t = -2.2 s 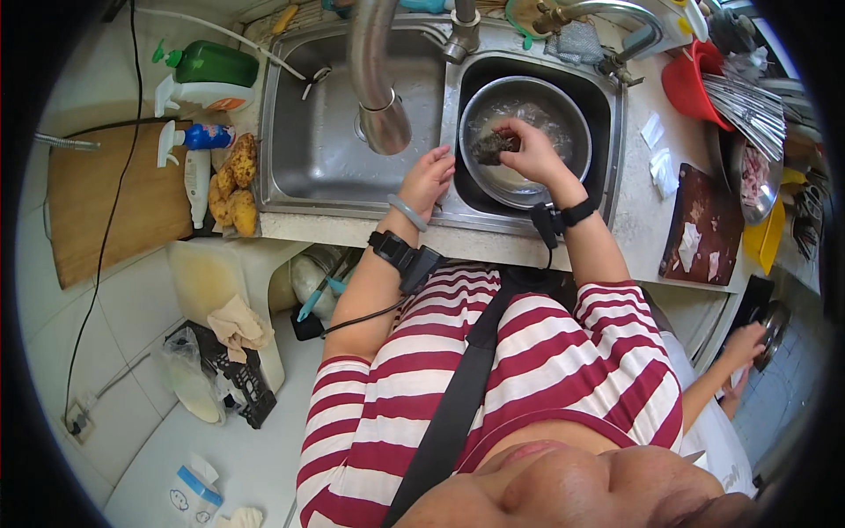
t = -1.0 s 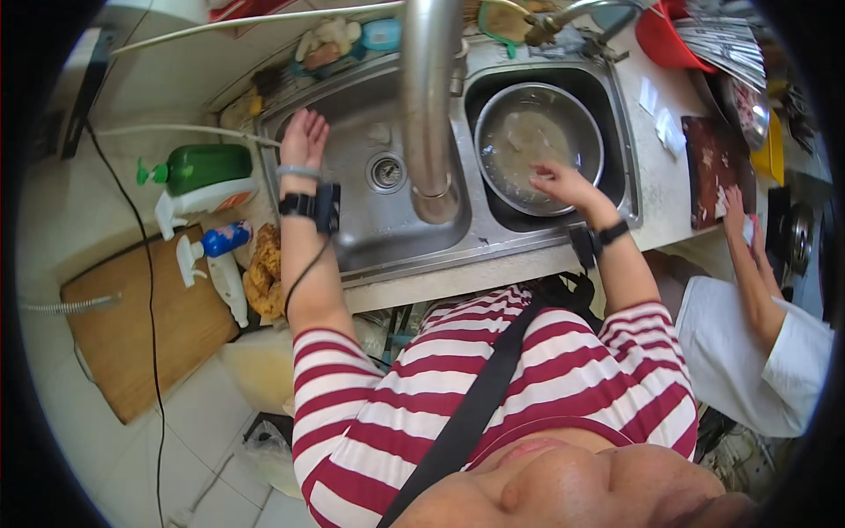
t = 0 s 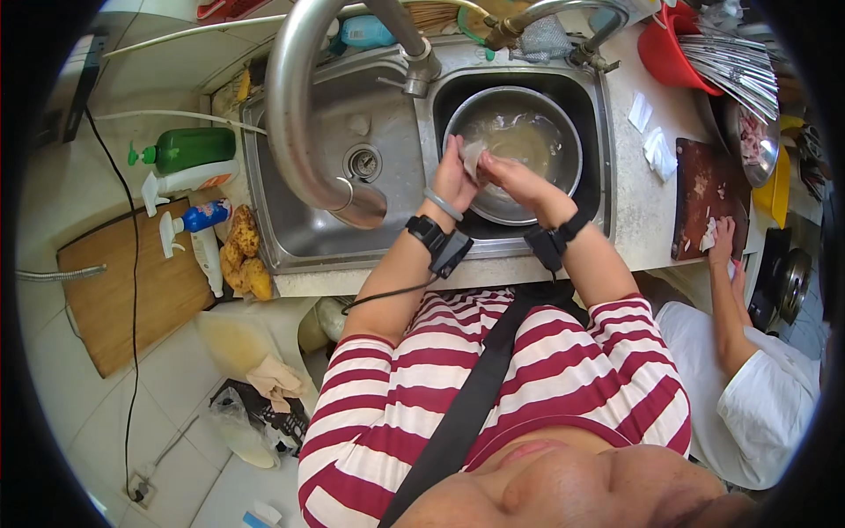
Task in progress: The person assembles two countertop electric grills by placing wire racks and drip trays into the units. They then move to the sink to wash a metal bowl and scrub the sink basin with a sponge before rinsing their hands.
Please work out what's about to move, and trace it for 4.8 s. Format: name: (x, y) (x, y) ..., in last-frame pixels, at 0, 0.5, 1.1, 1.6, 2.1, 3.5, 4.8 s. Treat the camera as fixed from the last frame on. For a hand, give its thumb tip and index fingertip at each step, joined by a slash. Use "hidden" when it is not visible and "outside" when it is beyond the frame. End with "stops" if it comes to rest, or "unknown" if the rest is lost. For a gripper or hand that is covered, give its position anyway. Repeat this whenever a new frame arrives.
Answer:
stainless steel bowl: (512, 154) (512, 154) (501, 152) (497, 168) (491, 170) (484, 174) (481, 172)
beige dishrag: (471, 157) (486, 151) (456, 173) (499, 146) (481, 217) (447, 159) (532, 156)
left hand: (452, 137)/(477, 137) (492, 182)/(500, 170) (466, 202)/(455, 197) (455, 206)/(446, 188) (451, 206)/(436, 191) (448, 214)/(433, 192) (431, 199)/(415, 181)
right hand: (482, 156)/(465, 166) (494, 131)/(478, 146) (450, 168)/(443, 190) (492, 142)/(497, 149) (475, 219)/(486, 232) (439, 139)/(433, 149) (535, 173)/(536, 167)

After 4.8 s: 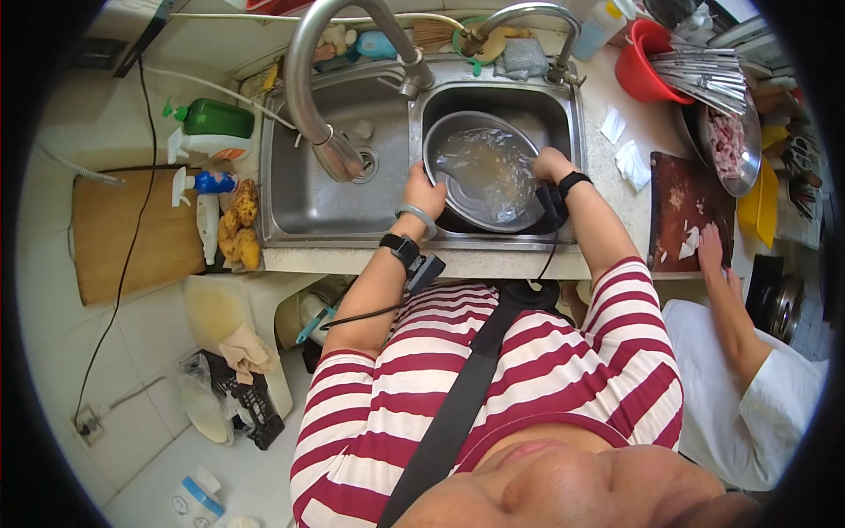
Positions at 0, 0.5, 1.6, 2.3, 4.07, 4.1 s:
stainless steel bowl: (486, 172) (470, 186) (330, 193) (345, 167) (278, 151) (277, 153)
beige dishrag: (535, 166) (542, 169) (374, 177) (336, 143) (344, 204) (339, 206)
left hand: (438, 184)/(424, 168) (404, 207)/(403, 185) (341, 226)/(335, 221) (320, 182)/(319, 187) (269, 183)/(272, 170) (274, 182)/(275, 169)
right hand: (537, 178)/(538, 173) (545, 170)/(544, 166) (374, 174)/(369, 174) (326, 189)/(314, 164) (354, 198)/(353, 182) (347, 207)/(353, 184)

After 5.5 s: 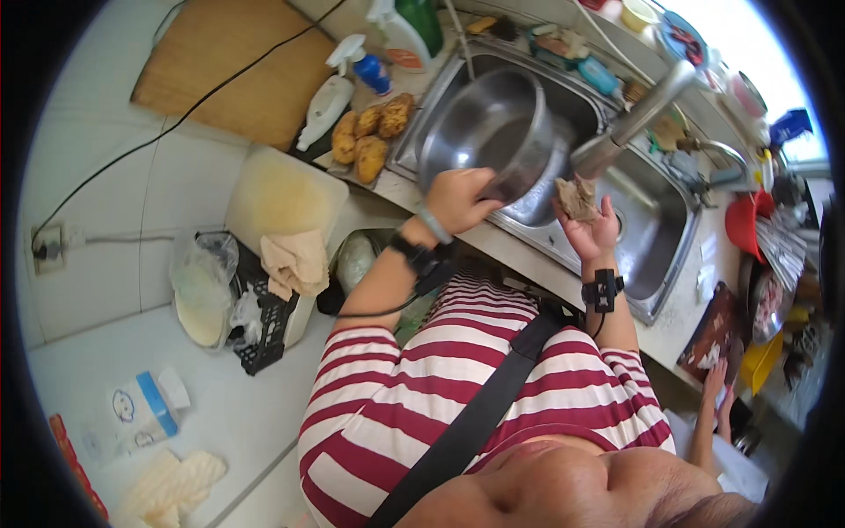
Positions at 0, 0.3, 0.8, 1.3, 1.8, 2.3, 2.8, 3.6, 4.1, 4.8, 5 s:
stainless steel bowl: (486, 136) (385, 122) (264, 167) (276, 170) stops
beige dishrag: (577, 198) (585, 186) (570, 194) (536, 194) (372, 261) hidden hidden hidden hidden hidden hidden
small gray scrubbing cloth: (597, 235) (597, 235) (597, 235) (597, 235) (597, 235) (597, 235) (597, 235) (575, 233) (566, 209) (643, 290) (661, 270)
steel gooseneck faucet: (618, 135) (618, 135) (618, 135) (618, 135) (618, 135) (618, 135) (609, 121) (566, 79) stops
left hand: (499, 208)/(491, 185) (380, 213)/(371, 206) (290, 201)/(278, 192) (418, 205)/(407, 178) (368, 257)/(366, 247) (387, 262)/(380, 236) (594, 168)/(590, 116) (517, 201)/(515, 187) (470, 200)/(469, 180) (471, 192)/(468, 172) (469, 190)/(465, 171)
right hand: (607, 195)/(577, 176) (606, 184)/(587, 170) (599, 190)/(575, 179) (538, 208)/(540, 180) (551, 180)/(546, 168) (626, 176)/(627, 163) (616, 202)/(616, 190) (575, 243)/(575, 236) (568, 220)/(567, 209) (648, 296)/(646, 297) (658, 280)/(656, 281)

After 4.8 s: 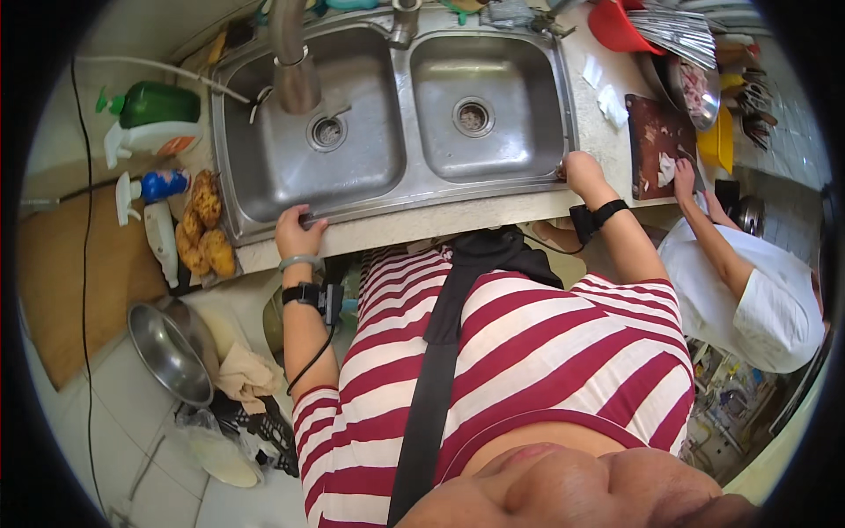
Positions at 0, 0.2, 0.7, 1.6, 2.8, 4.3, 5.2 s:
small gray scrubbing cloth: (561, 172) (567, 139) (543, 35) (437, 6) hidden (260, 243) hidden
left hand: (322, 224)/(305, 210) (319, 224)/(302, 211) (315, 232)/(299, 218) (318, 240)/(300, 225) (318, 305)/(298, 290) (333, 335)/(313, 324) (312, 247)/(298, 230)
right hand: (572, 173)/(570, 175) (570, 152)/(570, 153) (546, 44)/(542, 43) (448, 12)/(450, 12) (360, 26)/(364, 26) (268, 233)/(266, 232) (440, 153)/(445, 150)

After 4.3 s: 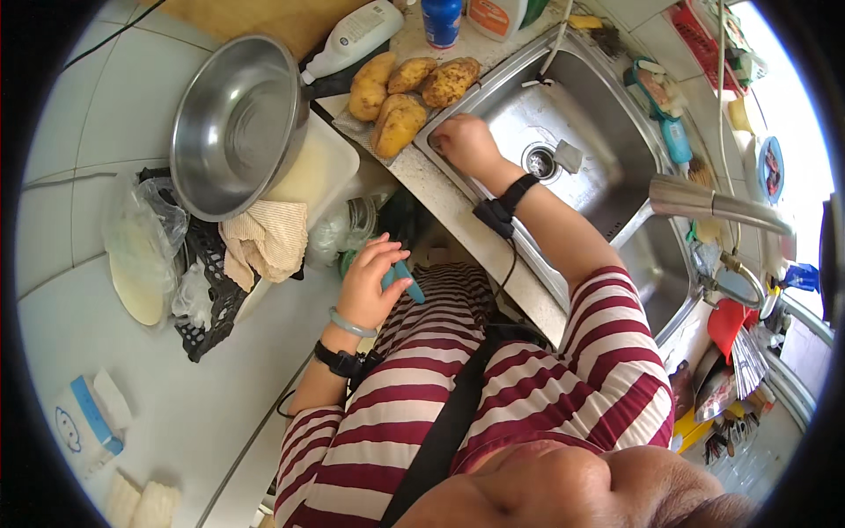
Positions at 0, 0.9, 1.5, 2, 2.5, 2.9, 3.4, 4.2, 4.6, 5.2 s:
small gray scrubbing cloth: (437, 140) hidden hidden hidden hidden hidden (605, 198) (497, 120) (450, 148) (452, 155)
left hand: (407, 284)/(405, 257) (481, 204)/(486, 178) (472, 214)/(481, 184) (486, 221)/(495, 192) unknown
right hand: (442, 141)/(439, 138) (600, 255)/(602, 256) (631, 114)/(635, 115) (633, 145)/(638, 147) (643, 201)/(641, 198) (681, 175)/(679, 170) (610, 213)/(613, 211) (492, 130)/(495, 130) (449, 160)/(448, 158) (448, 162)/(446, 164)

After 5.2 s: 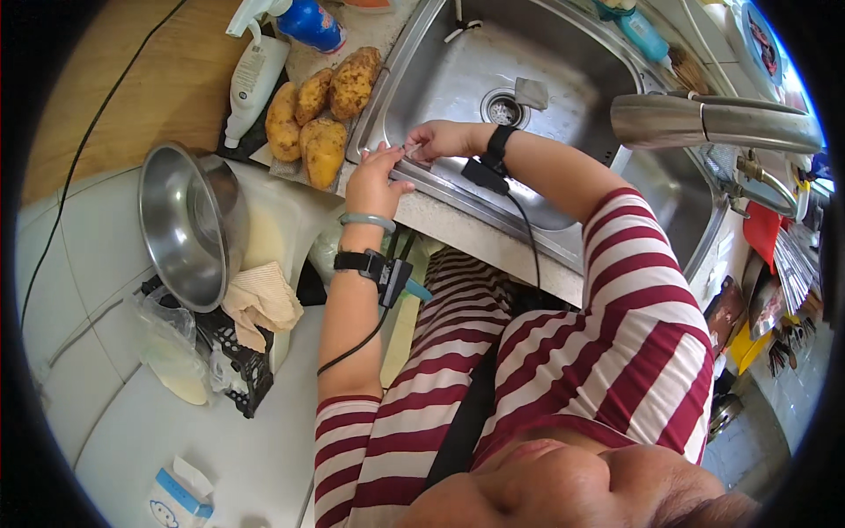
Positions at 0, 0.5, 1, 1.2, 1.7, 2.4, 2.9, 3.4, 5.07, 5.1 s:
small gray scrubbing cloth: (413, 150) (487, 193) (522, 137) (536, 115) (566, 66) (463, 14) (433, 91) (391, 124) (672, 167) (674, 168)
left hand: (408, 187)/(401, 156) (402, 185)/(396, 157) (400, 188)/(392, 161) (413, 190)/(408, 162) (410, 188)/(404, 158) (411, 201)/(403, 167) (409, 201)/(403, 166) (412, 180)/(407, 147) (400, 167)/(403, 133) (398, 167)/(400, 132)
right hand: (411, 159)/(411, 161) (489, 195)/(489, 197) (567, 126)/(570, 121) (580, 103)/(581, 102) (570, 67)/(574, 67) (458, 11)/(459, 7) (432, 84)/(432, 84) (393, 121)/(394, 117) (664, 194)/(663, 193) (662, 200)/(660, 199)

